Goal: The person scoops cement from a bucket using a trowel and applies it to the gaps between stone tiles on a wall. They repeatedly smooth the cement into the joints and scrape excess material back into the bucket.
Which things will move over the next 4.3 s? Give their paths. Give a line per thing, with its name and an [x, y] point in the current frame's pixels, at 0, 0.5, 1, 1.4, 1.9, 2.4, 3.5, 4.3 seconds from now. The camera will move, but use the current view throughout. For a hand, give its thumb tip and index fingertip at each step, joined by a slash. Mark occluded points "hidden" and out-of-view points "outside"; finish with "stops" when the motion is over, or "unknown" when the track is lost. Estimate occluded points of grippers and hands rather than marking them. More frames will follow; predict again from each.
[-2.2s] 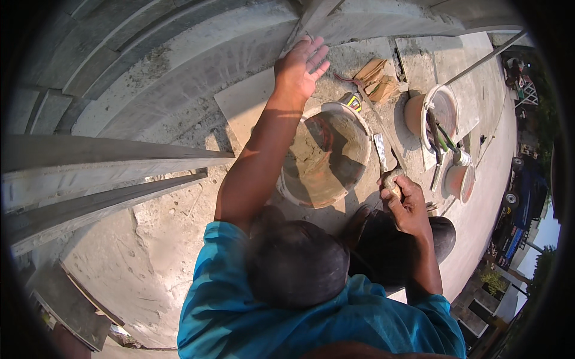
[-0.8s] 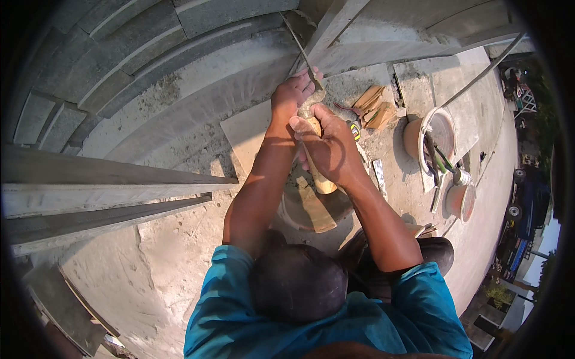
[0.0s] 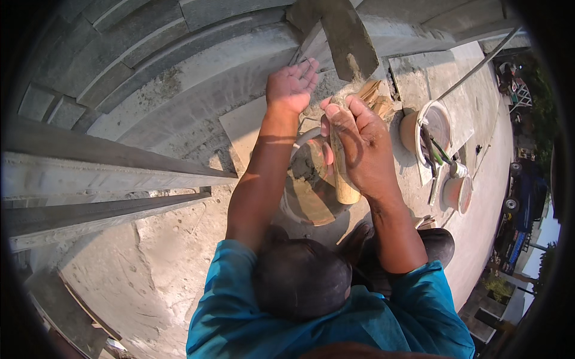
wooden-handled metal trowel: [346, 90] [368, 194] [334, 201] [339, 186] [327, 97] [339, 109] [321, 81] [314, 82]
white-rimmed cement bucket: [314, 180] [332, 179] [341, 188] [329, 178] [318, 180] stops
left hand: [292, 66]/[303, 61] [293, 153]/[289, 143] [306, 166]/[303, 148] [280, 156]/[280, 146] [289, 74]/[306, 69] [284, 66]/[302, 61] stops
right hand: [328, 109]/[321, 117] [391, 205]/[391, 194] [352, 206]/[352, 202] [357, 220]/[354, 204] [332, 101]/[313, 113] [336, 132]/[323, 139] [305, 106]/[318, 111] [301, 111]/[313, 108]

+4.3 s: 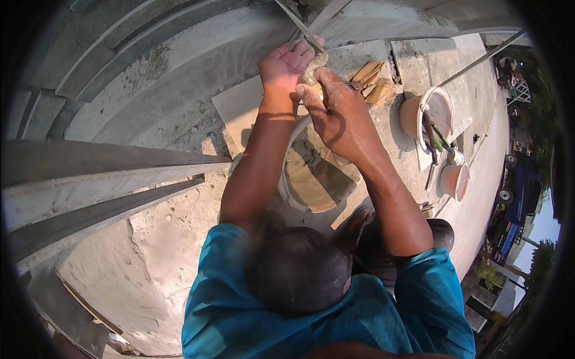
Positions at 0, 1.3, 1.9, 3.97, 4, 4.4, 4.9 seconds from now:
wooden-handled metal trowel: [317, 59] [325, 64] [329, 80] [330, 48] [330, 47] [376, 50] [391, 165]
right hand: [302, 91]/[314, 87] [312, 80]/[305, 90] [313, 117]/[327, 106] [310, 68]/[314, 75] [313, 65]/[317, 71] [358, 60]/[346, 75] [401, 200]/[408, 185]

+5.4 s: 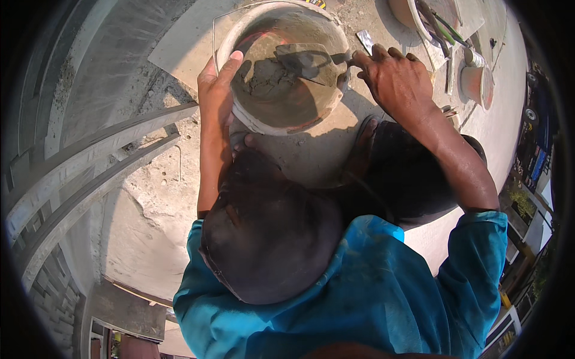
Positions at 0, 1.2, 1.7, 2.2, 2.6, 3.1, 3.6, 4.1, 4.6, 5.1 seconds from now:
wooden-handled metal trowel: [328, 63] [332, 29] outside hidden hidden outside hidden outside outside outside
left hand: [237, 53]/[237, 45] [214, 60]/[188, 33] outside outside outside outside outside outside outside outside
right hand: [370, 71]/[364, 58] [373, 77]/[366, 52] outside unknown

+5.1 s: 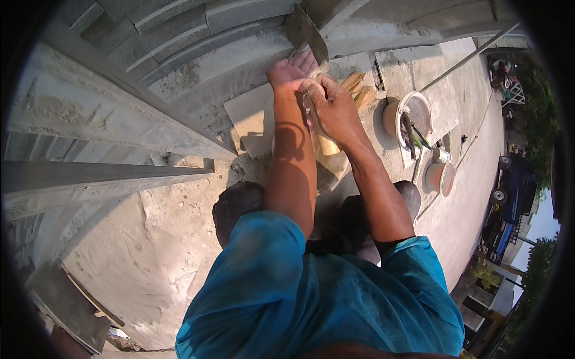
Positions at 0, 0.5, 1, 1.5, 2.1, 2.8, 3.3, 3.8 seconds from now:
wooden-handled metal trowel: [317, 70] [336, 54] [318, 91] [310, 84] [369, 82] [329, 56] [332, 73] [320, 61]
right hand: [306, 84]/[302, 97] [325, 63]/[320, 79] [314, 121]/[327, 111] [299, 100]/[307, 104] [349, 98]/[343, 97] [321, 65]/[317, 79] [325, 97]/[329, 105] [309, 74]/[318, 83]

